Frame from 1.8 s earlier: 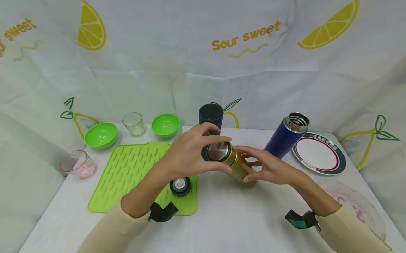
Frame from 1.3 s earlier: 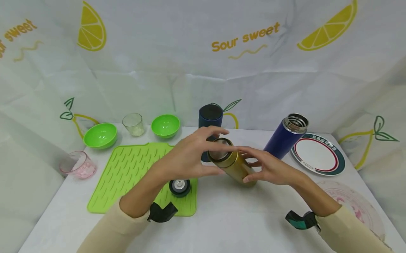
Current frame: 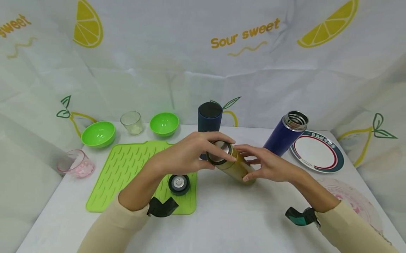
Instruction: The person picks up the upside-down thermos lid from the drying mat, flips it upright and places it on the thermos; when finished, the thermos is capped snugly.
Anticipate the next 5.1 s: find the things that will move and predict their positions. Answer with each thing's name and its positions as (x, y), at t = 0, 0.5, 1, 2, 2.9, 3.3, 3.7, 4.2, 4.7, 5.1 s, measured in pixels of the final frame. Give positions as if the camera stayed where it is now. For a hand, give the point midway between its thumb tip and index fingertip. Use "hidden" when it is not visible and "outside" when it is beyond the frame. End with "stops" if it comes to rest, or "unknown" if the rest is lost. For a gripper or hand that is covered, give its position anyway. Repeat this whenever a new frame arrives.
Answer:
gold thermos: (239, 167) (237, 165) (235, 166) (242, 159) (241, 137) (241, 136) (241, 136) (244, 133) stops
gold thermos lid with steel top: (221, 153) (218, 152) (217, 154) (240, 135) (251, 115) stops
blue and black thermos lid: (179, 183) (179, 183) (179, 183) (179, 183) (179, 183) (178, 183) (178, 183) (190, 163) (216, 156) (217, 159)
left hand: (229, 165) (235, 156) (230, 165) (210, 151) (186, 180) (186, 186) (187, 185) (198, 164) (221, 157) (223, 160)
right hand: (241, 164) (240, 164) (239, 165) (251, 156) (250, 136) (251, 136) (251, 136) (262, 142) (247, 151) (231, 161)

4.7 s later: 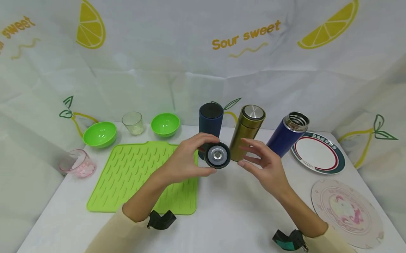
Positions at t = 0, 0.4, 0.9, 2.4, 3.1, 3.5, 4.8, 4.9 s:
blue and black thermos lid: (218, 155) (218, 159) (221, 156) (221, 153) (220, 156) (217, 157) (208, 161) (207, 161)
left hand: (222, 157) (224, 160) (220, 152) (223, 160) (226, 165) (222, 165) (213, 169) (212, 168)
right hand: (248, 151) (232, 161) (235, 161) (234, 162) (234, 165) (237, 163) (297, 140) (293, 141)

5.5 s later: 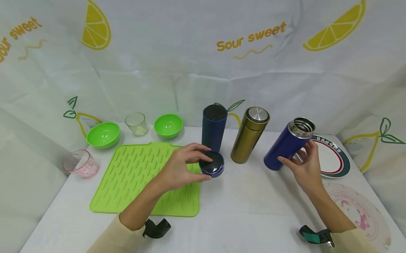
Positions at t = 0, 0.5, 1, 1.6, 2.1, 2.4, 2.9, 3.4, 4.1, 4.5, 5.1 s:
blue and black thermos lid: (212, 164) (213, 156) (226, 150) (238, 154) (234, 153) (237, 157) stops
royal blue thermos: (289, 144) (276, 155) (259, 167) (256, 171) stops
left hand: (216, 171) (216, 163) (229, 157) (243, 161) (239, 162) (238, 165) (249, 160) (251, 161) (250, 161) (246, 166) (247, 164)
right hand: (295, 147) (284, 158) (270, 169) (261, 170) stops

